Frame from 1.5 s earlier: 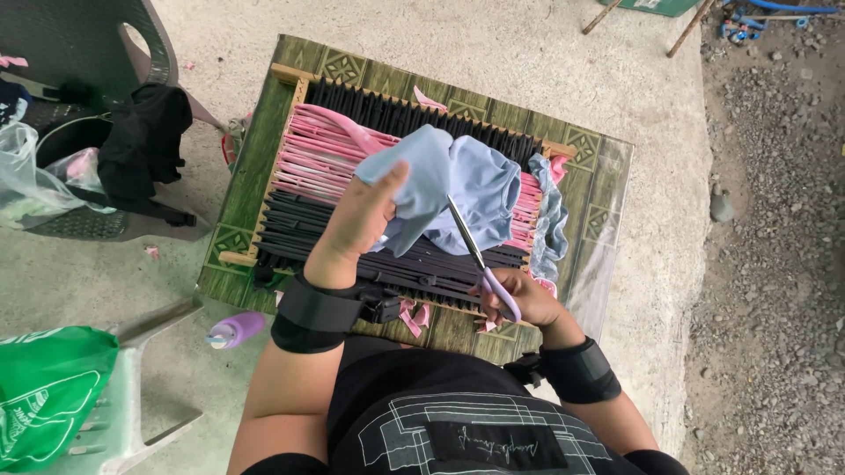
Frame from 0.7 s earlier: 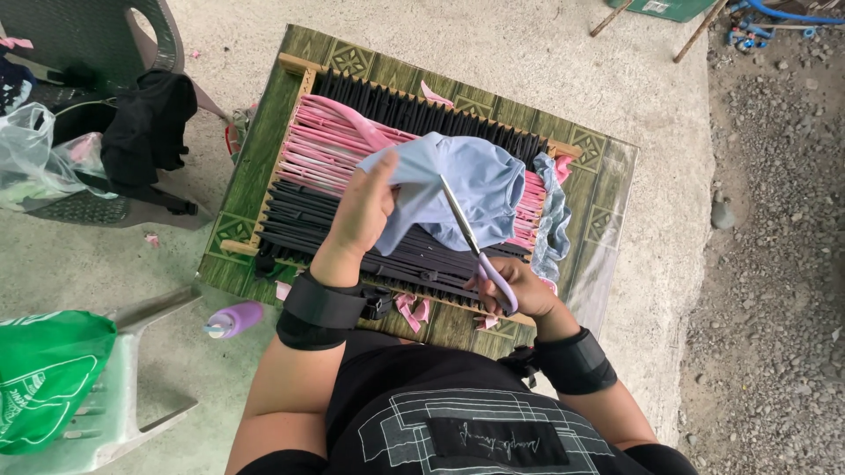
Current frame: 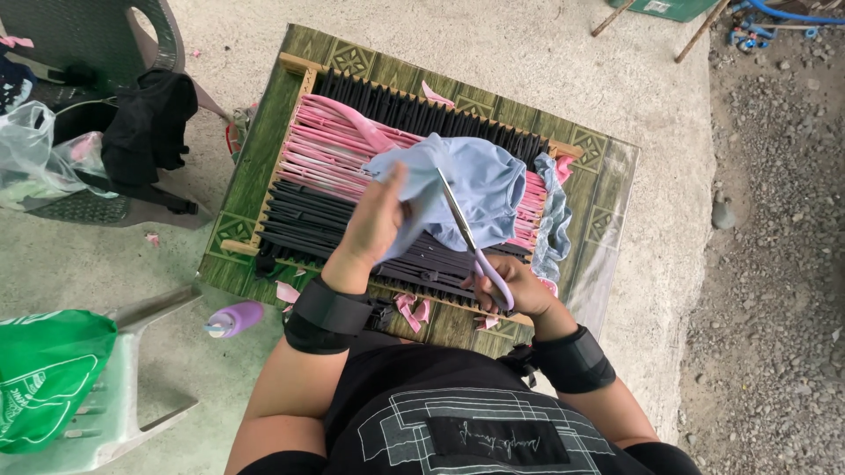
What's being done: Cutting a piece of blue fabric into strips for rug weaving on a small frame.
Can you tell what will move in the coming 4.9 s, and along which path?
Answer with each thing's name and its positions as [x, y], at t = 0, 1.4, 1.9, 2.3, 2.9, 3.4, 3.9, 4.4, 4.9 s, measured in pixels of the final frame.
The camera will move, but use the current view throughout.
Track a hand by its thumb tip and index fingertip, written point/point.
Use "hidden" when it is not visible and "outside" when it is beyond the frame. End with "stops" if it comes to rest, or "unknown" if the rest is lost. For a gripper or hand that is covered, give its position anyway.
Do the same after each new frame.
purple-handled scissors: [475, 251] [481, 252] [477, 251] [473, 255] [498, 265] [476, 300] [480, 282] [470, 279] [468, 270]
large light blue fabric piece: [456, 189] [456, 188] [455, 190] [462, 189] [449, 180] [437, 185] [443, 184] [450, 195] [451, 184]
left hand: [425, 183]/[433, 164] [443, 215]/[438, 197] [443, 212]/[442, 184] [429, 192]/[434, 169] [435, 210]/[441, 176] [397, 138]/[424, 124] [411, 180]/[414, 148] [384, 180]/[397, 203] [412, 179]/[417, 142]
right hand: [479, 285]/[470, 285] [499, 287]/[471, 283] [492, 287]/[471, 281] [477, 286]/[469, 291] [493, 303]/[474, 281] [485, 328]/[482, 323] [484, 311]/[486, 310] [479, 310]/[481, 310] [472, 305]/[470, 299]

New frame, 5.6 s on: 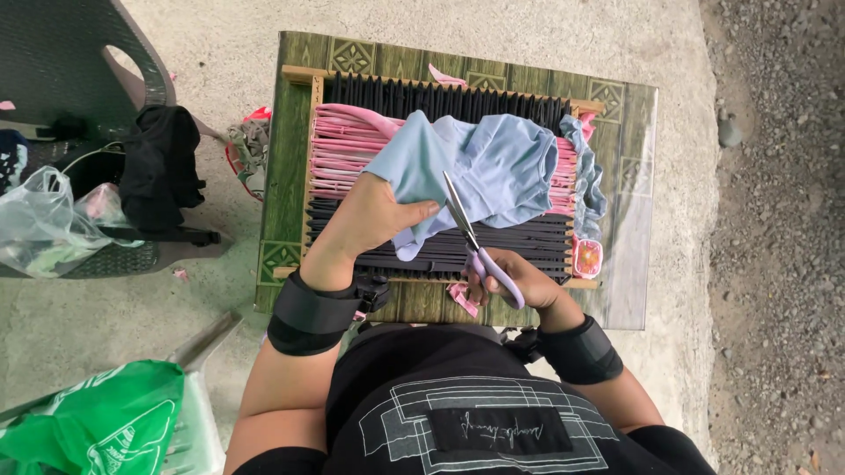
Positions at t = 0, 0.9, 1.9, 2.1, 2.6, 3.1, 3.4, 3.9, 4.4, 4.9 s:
purple-handled scissors: [475, 245] [484, 240] [479, 238] [477, 238] [481, 238] [481, 235] [478, 238] [475, 236] [465, 212] [494, 192]
left hand: [439, 207]/[423, 118] [458, 201]/[456, 158] [463, 206]/[453, 157] [444, 184]/[449, 157] [456, 200]/[452, 173] [456, 202]/[448, 168] [404, 158]/[428, 166] [406, 164]/[421, 137] [403, 172]/[431, 169] [407, 177]/[423, 180]
right hand: [488, 283]/[466, 274] [494, 276]/[474, 269] [489, 274]/[473, 272] [483, 275]/[474, 275] [494, 274]/[475, 278] [492, 271]/[475, 271] [479, 271]/[474, 274] [495, 271]/[473, 277] [489, 243]/[463, 253] [474, 234]/[469, 229]

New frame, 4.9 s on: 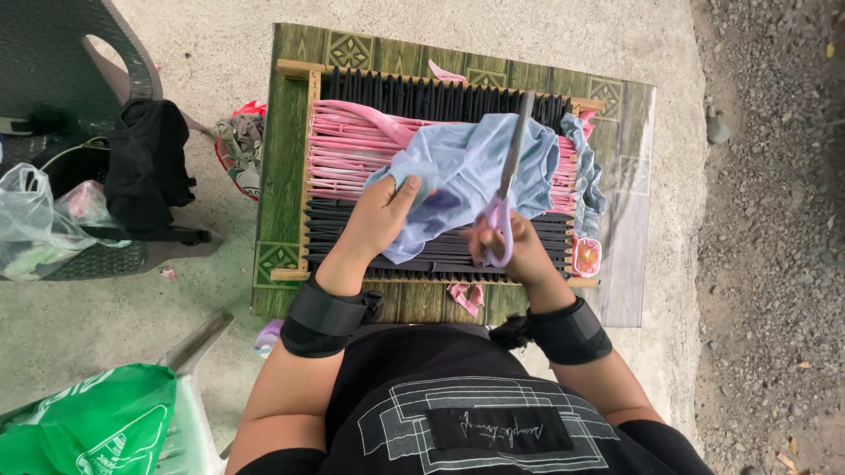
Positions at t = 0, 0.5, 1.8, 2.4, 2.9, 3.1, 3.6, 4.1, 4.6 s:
purple-handled scissors: [503, 193] [434, 178] [763, 206] [653, 151] [595, 133] [535, 175] [772, 130] [671, 206] [547, 126]
large light blue fabric piece: [473, 172] [493, 167] [613, 183] [507, 181] [500, 217] [485, 192] [438, 127] [481, 164] [457, 163]
light blue fabric strip: hidden [351, 162] [360, 153] [359, 144] stops
left hand: [417, 177]/[432, 179] [366, 169]/[378, 169] [415, 193]/[397, 145] [391, 136]/[413, 136] [478, 197]/[479, 199] [442, 162]/[460, 145] [300, 37]/[306, 46] [394, 199]/[387, 183] [378, 190]/[364, 190]
right hand: [482, 235]/[476, 229] [449, 201]/[459, 185] [671, 213]/[696, 203] [582, 175]/[600, 178] [532, 191]/[554, 165] [505, 229]/[531, 195] [686, 142]/[703, 143] [653, 234]/[657, 242] [525, 166]/[537, 157]

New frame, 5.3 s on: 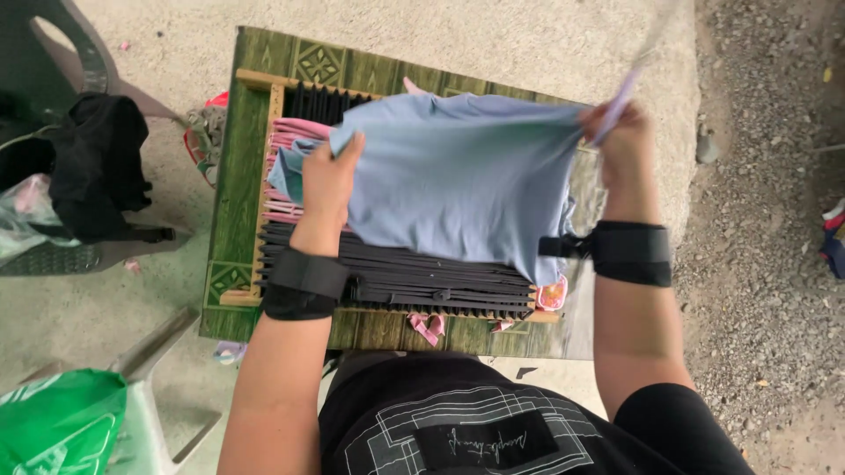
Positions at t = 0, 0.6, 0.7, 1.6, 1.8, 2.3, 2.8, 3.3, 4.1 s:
purple-handled scissors: [626, 86] outside [759, 207] [560, 252] [558, 257] [506, 310] [512, 313] [518, 312] [539, 238]
large light blue fabric piece: [456, 174] [533, 129] [518, 147] [535, 170] [538, 168] [519, 164] [509, 166] [512, 168] [509, 175]
left hand: [360, 138]/[363, 142] [466, 237]/[461, 237] [474, 260]/[457, 260] [481, 249]/[468, 263] [503, 254]/[495, 259] [453, 252]/[439, 251] [450, 240]/[436, 241] [438, 239]/[432, 238] [461, 272]/[457, 264]
right hand: [593, 110]/[597, 113] [750, 191]/[774, 195] [684, 218]/[701, 218] [518, 280]/[532, 277] [519, 281]/[534, 278] [502, 333]/[501, 335] [505, 340]/[516, 348] [513, 337]/[524, 344] [515, 247]/[514, 251]

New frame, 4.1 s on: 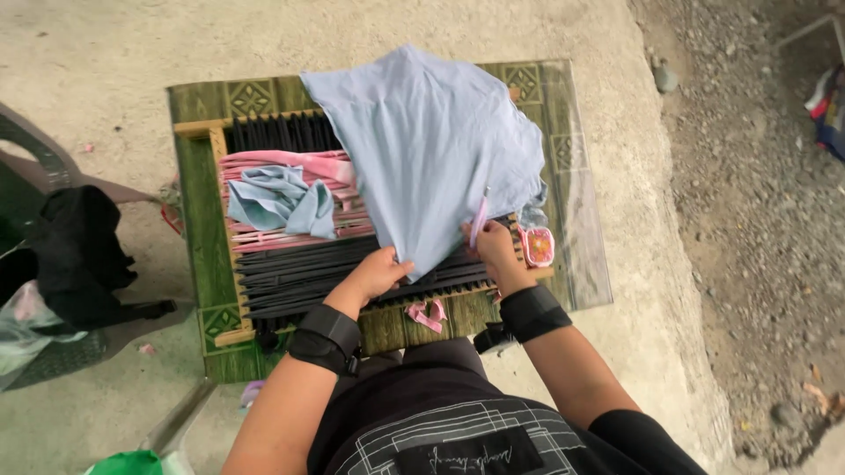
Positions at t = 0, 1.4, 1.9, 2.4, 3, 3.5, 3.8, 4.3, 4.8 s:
purple-handled scissors: [483, 205] [485, 234] [480, 218] [488, 229] [514, 213] [509, 217] [494, 252] [472, 288] [465, 293]
large light blue fabric piece: [433, 152] [443, 135] [446, 132] [443, 139] [450, 133] [451, 137] [453, 137] [444, 142] [442, 139]
left hand: [413, 260]/[409, 254] [425, 231]/[420, 245] [431, 220]/[413, 220] [418, 230]/[407, 248] [448, 211]/[445, 212] [442, 223]/[442, 222] [441, 239]/[433, 219] [435, 253]/[420, 222] [438, 254]/[418, 221]
right hand: [462, 220]/[464, 225] [459, 263]/[472, 252] [455, 238]/[463, 248] [467, 248]/[475, 247] [484, 243]/[488, 239] [480, 247]/[486, 243] [486, 275]/[490, 276] [486, 316]/[474, 320] [473, 317]/[472, 327]

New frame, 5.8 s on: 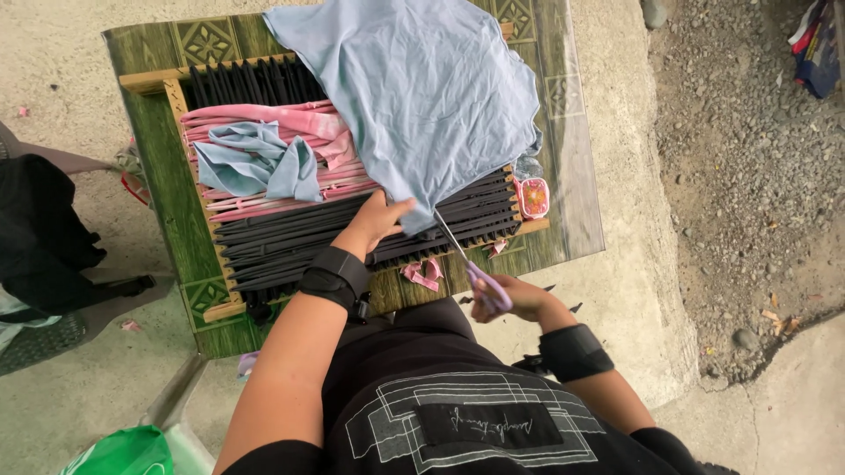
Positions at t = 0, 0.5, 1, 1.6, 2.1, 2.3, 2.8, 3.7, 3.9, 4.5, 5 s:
purple-handled scissors: [469, 264] [442, 174] [432, 159] [421, 162] [457, 257] [458, 258] [447, 235] [442, 231] [436, 219] stops
left hand: [414, 206]/[400, 187] [419, 214]/[417, 198] [393, 210]/[392, 197] [416, 215]/[414, 206] [378, 174]/[395, 182] [382, 173]/[398, 184] [387, 177]/[405, 187] [382, 180]/[404, 184] [390, 185]/[410, 187] [400, 170]/[397, 169] [372, 139]/[397, 146]
right hand: [476, 280]/[470, 289] [422, 202]/[434, 194] [413, 193]/[425, 191] [408, 196]/[416, 189] [473, 281]/[465, 282] [474, 280]/[465, 285] [456, 259]/[454, 268] [460, 250]/[451, 268] [451, 235]/[442, 255] [447, 247]/[449, 261] [444, 248]/[449, 258]

